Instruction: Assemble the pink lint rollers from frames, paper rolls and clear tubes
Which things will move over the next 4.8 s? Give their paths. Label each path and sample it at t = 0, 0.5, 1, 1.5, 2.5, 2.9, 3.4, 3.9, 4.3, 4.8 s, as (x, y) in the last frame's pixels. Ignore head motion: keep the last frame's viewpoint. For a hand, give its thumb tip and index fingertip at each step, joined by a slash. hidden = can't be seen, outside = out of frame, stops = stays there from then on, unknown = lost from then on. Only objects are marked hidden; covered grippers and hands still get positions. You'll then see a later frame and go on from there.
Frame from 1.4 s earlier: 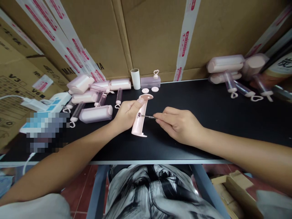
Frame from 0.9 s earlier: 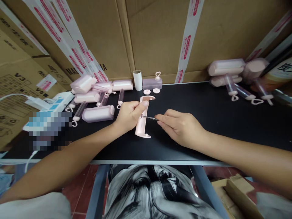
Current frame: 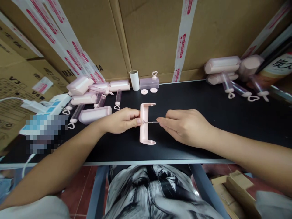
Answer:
pink roller frame: (145, 123) (147, 121) (155, 118) (159, 108) (165, 103) (165, 103) (162, 105) (158, 106) (164, 89) (167, 78)
small screwdriver: (156, 122) (158, 121) (160, 115) (165, 104) (172, 97) (172, 97) (170, 98) (167, 93) (177, 70) (172, 61)
clear handle tube: hidden hidden (143, 118) (146, 110) (135, 86) stops
left hand: (146, 122)/(140, 126) (150, 121)/(140, 125) (153, 122)/(155, 122) (152, 115)/(150, 110) (135, 81)/(131, 78) (138, 82)/(135, 76) (149, 90)/(147, 80) (149, 111)/(149, 106) (158, 113)/(153, 100) (153, 114)/(153, 108)
right hand: (163, 123)/(161, 124) (165, 124)/(165, 126) (153, 129)/(154, 123) (154, 115)/(160, 111) (166, 107)/(170, 106) (165, 107)/(171, 106) (164, 109)/(167, 109) (166, 97)/(167, 102) (168, 77)/(172, 76) (167, 66)/(170, 66)

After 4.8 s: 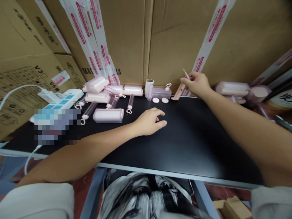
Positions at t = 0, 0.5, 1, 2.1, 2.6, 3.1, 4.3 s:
pink roller frame: (180, 91) (184, 97) (182, 97) (183, 94) stops
small screwdriver: (188, 76) (200, 90) (192, 88) (190, 104) (200, 110) (202, 111) hidden
pink roller frame with clear handle: (132, 94) (132, 94) (132, 94) (132, 94) (133, 93) (131, 78) (163, 124)
translucent purple roller cover: (133, 89) (133, 89) (133, 89) (133, 89) (134, 89) (134, 74) (186, 117)
left hand: (166, 123)/(165, 117) (166, 124)/(165, 121) (166, 124)/(165, 122) (120, 121)/(119, 107) (136, 105)/(130, 98) (128, 87)/(125, 84) (159, 125)/(156, 124)
right hand: (183, 80)/(184, 80) (192, 93)/(194, 95) (190, 92)/(191, 93) (189, 106)/(191, 108) (199, 113)/(200, 115) (200, 113)/(200, 113) (181, 111)/(184, 105)

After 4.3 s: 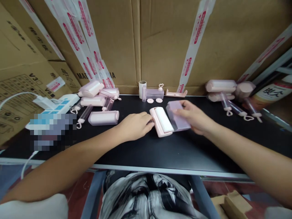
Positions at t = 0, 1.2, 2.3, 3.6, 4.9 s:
pink roller frame: (176, 94) (175, 95) (153, 106) stops
pink roller frame with clear handle: (157, 123) (155, 142) (154, 141) (154, 141) (173, 123)
translucent purple roller cover: (178, 116) (178, 114) (178, 114) hidden (175, 95)
white paper roll: (164, 120) (164, 139) (163, 139) (163, 139) (182, 122)
left hand: (153, 125)/(151, 123) (150, 141)/(150, 140) (150, 139)/(149, 137) (146, 143)/(147, 139) (146, 127)/(146, 121)
right hand: (172, 110)/(176, 105) (182, 91)/(183, 92) (161, 100)/(164, 100) unknown

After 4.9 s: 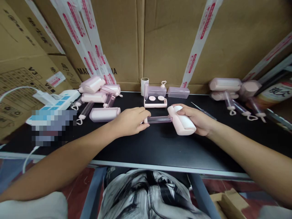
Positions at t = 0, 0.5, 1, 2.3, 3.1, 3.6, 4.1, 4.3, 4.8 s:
pink roller frame with clear handle: (175, 121) (176, 120) (180, 118) (173, 127) stops
pink heart-loop plug: (146, 120) (147, 119) (142, 117) hidden (168, 102) (190, 85) (185, 85) stops
white paper roll: (185, 120) (186, 118) (196, 115) (181, 128) (178, 126) stops
left hand: (147, 124)/(147, 119) (149, 122)/(148, 117) (147, 117)/(139, 124) (161, 127)/(164, 124) (162, 119)/(158, 104) (155, 118)/(156, 117) (155, 119)/(155, 121) (155, 120)/(154, 122) (155, 126)/(155, 121)
right hand: (175, 113)/(171, 107) (175, 116)/(175, 106) (185, 121)/(197, 105) (170, 115)/(166, 112) (171, 105)/(174, 103) (186, 86)/(192, 84) (183, 86)/(186, 87) (182, 86)/(184, 85) (186, 81)/(187, 78)

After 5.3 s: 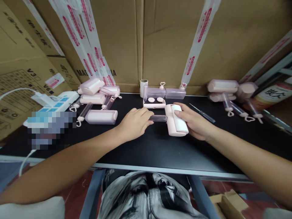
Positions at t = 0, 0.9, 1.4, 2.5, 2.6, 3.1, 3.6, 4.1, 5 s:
pink roller frame with clear handle: (170, 120) (163, 125) (160, 128) (153, 130) (154, 134) stops
white paper roll: (179, 119) (172, 126) (171, 130) (179, 113) (183, 111) (172, 111) (161, 111) (157, 104) (152, 96)
round pink end cap: hidden hidden hidden (170, 128) (178, 137) stops
round pink end cap: hidden hidden hidden hidden hidden hidden (179, 110) (178, 103) (171, 101)
left hand: (150, 121)/(151, 117) (157, 128)/(156, 126) (170, 137)/(165, 124) (153, 119)/(150, 114) (151, 122)/(150, 119) (154, 114)/(153, 111) (160, 119)/(157, 109) (156, 111)/(153, 102) (152, 103)/(147, 95)
right hand: (172, 111)/(171, 105) (165, 121)/(167, 111) (160, 141)/(161, 128) (179, 105)/(174, 103) (183, 98)/(177, 101) (174, 102)/(178, 101) (175, 107)/(172, 108) (181, 100)/(177, 97) (174, 99)/(170, 98)

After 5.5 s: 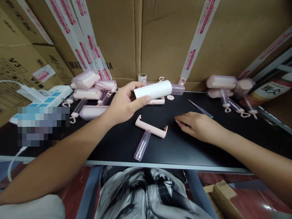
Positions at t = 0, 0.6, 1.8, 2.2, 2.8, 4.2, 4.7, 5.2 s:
small screwdriver: (201, 109) (201, 109) (201, 109) (201, 109) (201, 109) (201, 109) (201, 109) (185, 104)
pink roller frame with clear handle: (151, 129) (151, 129) (151, 129) (151, 129) (151, 130) (161, 132) (167, 132) (155, 120)
white paper roll: (153, 91) (151, 90) (211, 59) (191, 84) stops
round pink end cap: (178, 122) (179, 101) (180, 96) stops
left hand: (153, 98)/(147, 89) (151, 98)/(145, 89) (158, 109)/(154, 98) (153, 107)/(151, 107) (153, 126)/(155, 122) (176, 130)/(166, 121) (176, 132)/(166, 130) (156, 124)/(154, 127)
right hand: (178, 125)/(172, 123) (180, 97)/(178, 98) (207, 64)/(220, 46) (188, 86)/(199, 70) (194, 81)/(206, 63) (164, 132)/(160, 128) (171, 117)/(167, 109) (183, 107)/(182, 109)

